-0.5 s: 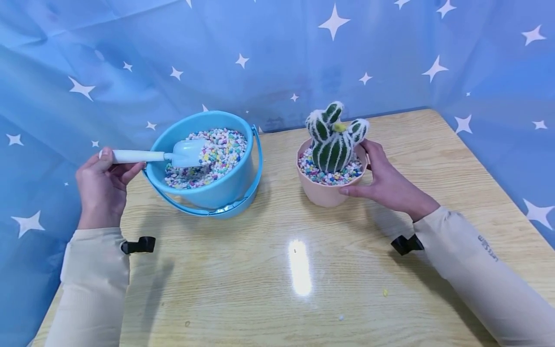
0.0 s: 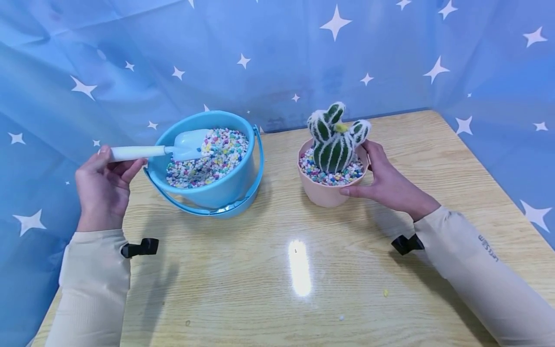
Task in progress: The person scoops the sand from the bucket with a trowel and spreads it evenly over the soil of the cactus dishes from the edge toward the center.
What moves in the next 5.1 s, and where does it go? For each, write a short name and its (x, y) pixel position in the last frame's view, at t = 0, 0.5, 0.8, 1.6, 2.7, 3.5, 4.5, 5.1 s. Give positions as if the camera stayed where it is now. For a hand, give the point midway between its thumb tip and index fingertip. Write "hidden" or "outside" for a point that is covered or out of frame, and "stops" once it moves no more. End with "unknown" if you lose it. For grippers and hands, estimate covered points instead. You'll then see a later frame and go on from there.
light blue trowel with white handle: (168, 149) (192, 142) (214, 140) (255, 139) (273, 134) (242, 126) (141, 141) (157, 154)
left hand: (118, 146) (142, 137) (165, 128) (213, 116) (241, 101) (195, 92) (82, 116) (113, 124)

